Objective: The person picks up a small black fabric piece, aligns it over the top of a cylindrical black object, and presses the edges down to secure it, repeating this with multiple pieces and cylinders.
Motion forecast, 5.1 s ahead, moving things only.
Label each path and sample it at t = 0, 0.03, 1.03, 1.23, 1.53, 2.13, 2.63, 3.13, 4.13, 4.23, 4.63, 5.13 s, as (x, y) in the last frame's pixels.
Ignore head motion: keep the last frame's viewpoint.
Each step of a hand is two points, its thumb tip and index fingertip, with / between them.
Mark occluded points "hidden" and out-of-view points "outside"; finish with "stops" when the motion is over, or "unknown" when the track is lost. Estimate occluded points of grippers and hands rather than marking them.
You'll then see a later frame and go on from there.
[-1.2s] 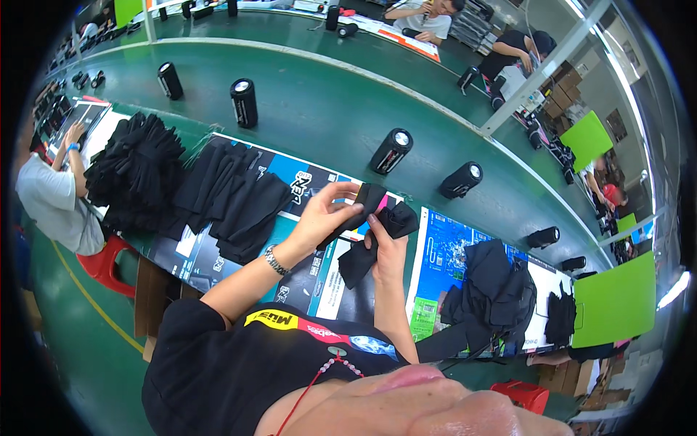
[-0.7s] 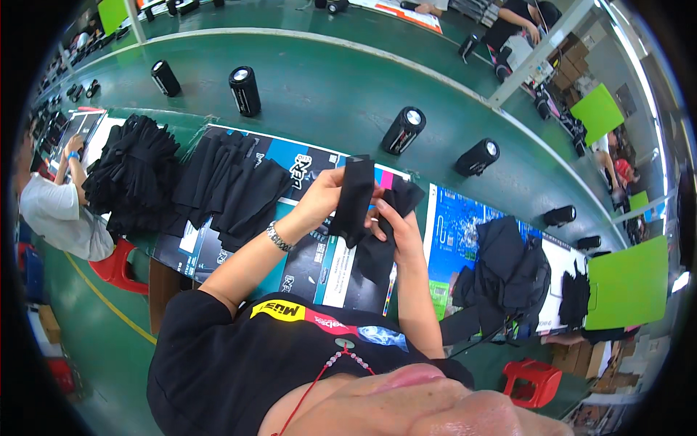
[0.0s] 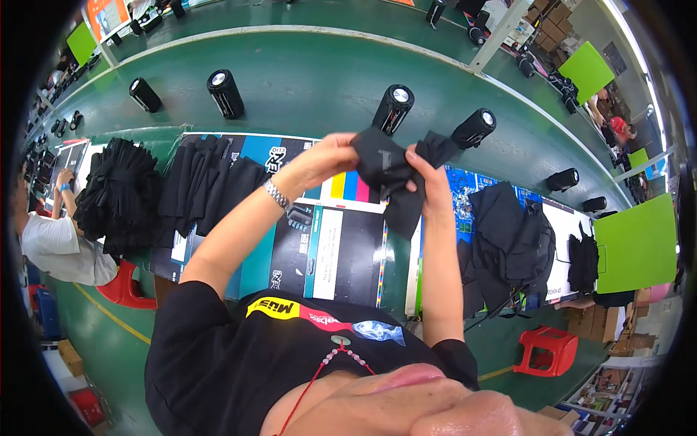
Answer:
black fabric sleeve: (380, 159) (382, 152) (410, 117) (426, 114) (428, 106) (432, 110) (438, 130) (432, 114) (428, 107) (431, 109) (442, 103) (448, 116)
bunch of black fabric pieces: (416, 185) (418, 179) (432, 141) (438, 141) (443, 133) (446, 144) (441, 159) (451, 162) (437, 146) (439, 148) (440, 150) (444, 161)
black cylindrical speaker: (393, 109) (393, 109) (393, 109) (393, 109) (393, 109) (393, 109) (452, 108) (451, 107) (466, 110) (469, 115) (471, 120) (472, 131)
left hand: (366, 155)/(377, 151) (366, 146)/(378, 140) (399, 99)/(402, 102) (410, 101)/(412, 105) (431, 83)/(425, 97) (413, 113)/(409, 114) (443, 87)/(461, 107) (406, 82)/(435, 97) (436, 100)/(426, 105) (436, 103)/(427, 107) (443, 99)/(436, 95) (458, 110)/(454, 105)
right hand: (410, 153)/(410, 151) (411, 145)/(411, 145) (430, 114)/(428, 114) (438, 115)/(441, 115) (438, 111)/(438, 118) (445, 122)/(442, 127) (451, 129)/(449, 131) (457, 133)/(448, 140) (426, 117)/(439, 112) (427, 119)/(436, 116) (433, 118)/(433, 119) (439, 128)/(438, 127)

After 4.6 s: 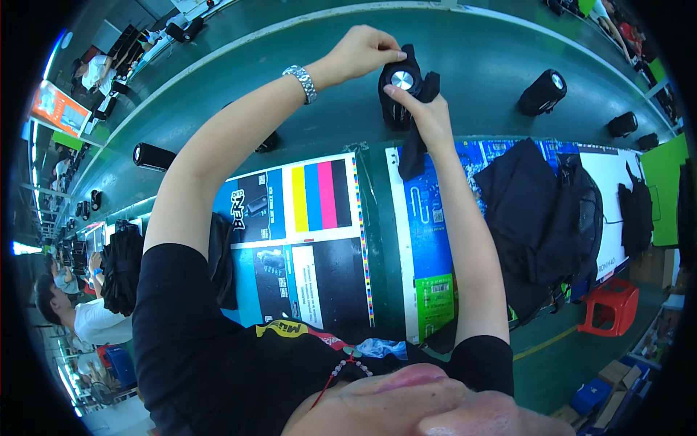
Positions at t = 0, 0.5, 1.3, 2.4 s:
black fabric sleeve: (403, 63) (411, 80) (430, 66) (478, 87)
bunch of black fabric pieces: (419, 125) (429, 138) (463, 96) (508, 72)
black cylindrical speaker: (399, 96) (410, 104) (415, 100) (470, 91)
left hand: (402, 57)/(394, 55) (417, 68)/(409, 64) (432, 59)/(420, 56) (452, 41)/(482, 65)
right hand: (392, 90)/(402, 87) (404, 100)/(412, 94) (440, 108)/(454, 88) (499, 64)/(484, 65)

